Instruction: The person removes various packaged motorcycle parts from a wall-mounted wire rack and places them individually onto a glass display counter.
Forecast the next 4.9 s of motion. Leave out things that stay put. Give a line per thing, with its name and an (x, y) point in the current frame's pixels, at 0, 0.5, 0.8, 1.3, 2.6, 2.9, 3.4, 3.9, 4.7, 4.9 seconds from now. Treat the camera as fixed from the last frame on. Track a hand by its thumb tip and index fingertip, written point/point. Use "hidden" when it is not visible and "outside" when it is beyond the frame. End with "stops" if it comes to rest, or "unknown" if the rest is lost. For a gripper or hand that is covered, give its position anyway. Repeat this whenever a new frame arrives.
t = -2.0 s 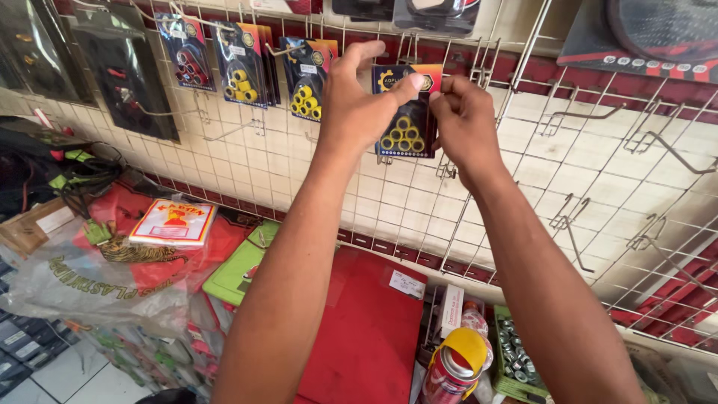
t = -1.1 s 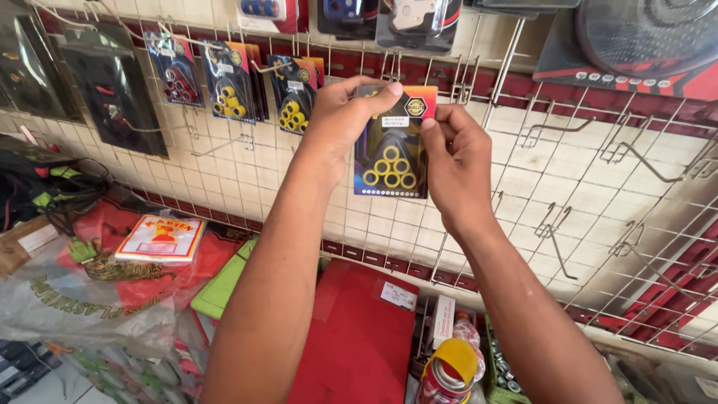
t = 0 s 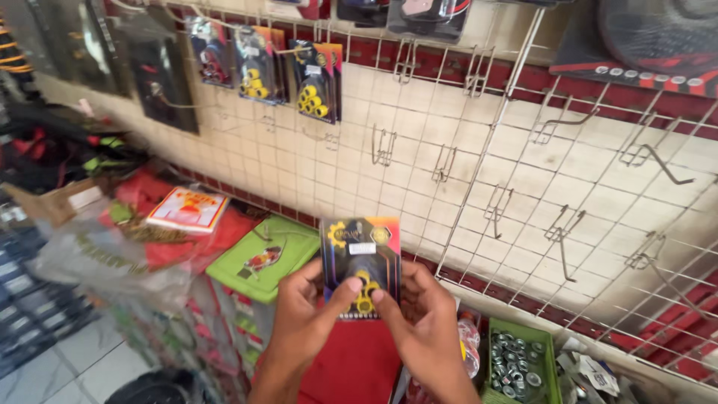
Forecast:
blister pack of yellow roller weights: (361, 268) (384, 386) outside outside hidden hidden hidden hidden hidden hidden
left hand: (356, 283)/(359, 266) outside/(380, 391) outside outside unknown
right hand: (375, 293)/(378, 266) outside/(400, 377) outside outside unknown

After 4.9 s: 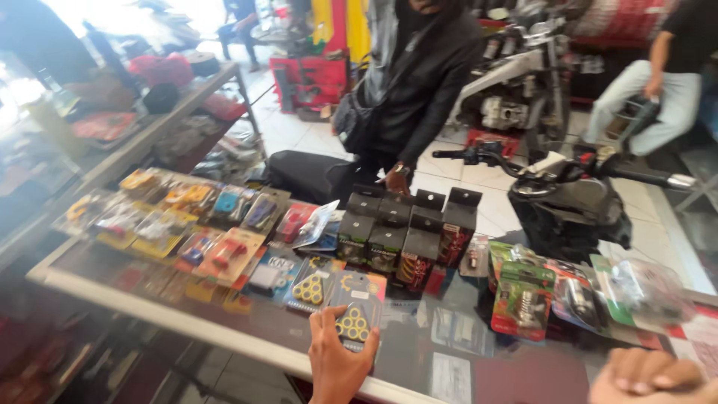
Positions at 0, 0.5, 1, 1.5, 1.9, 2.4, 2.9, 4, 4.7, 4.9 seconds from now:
blister pack of yellow roller weights: (356, 311) (347, 264) (332, 266) (337, 262) (346, 258) (348, 262) (338, 263) (264, 303) hidden hidden
left hand: (374, 329)/(342, 305) (366, 284)/(340, 263) (355, 292)/(332, 267) (350, 284)/(332, 261) (327, 265)/(327, 248) (326, 269)/(321, 248) (321, 276)/(315, 250) outside outside outside
right hand: (699, 362)/(661, 368) (613, 306)/(576, 338) (573, 332)/(554, 325) (363, 281)/(365, 271) (360, 286)/(370, 269) (365, 289)/(370, 269) (360, 290)/(365, 272) outside outside outside

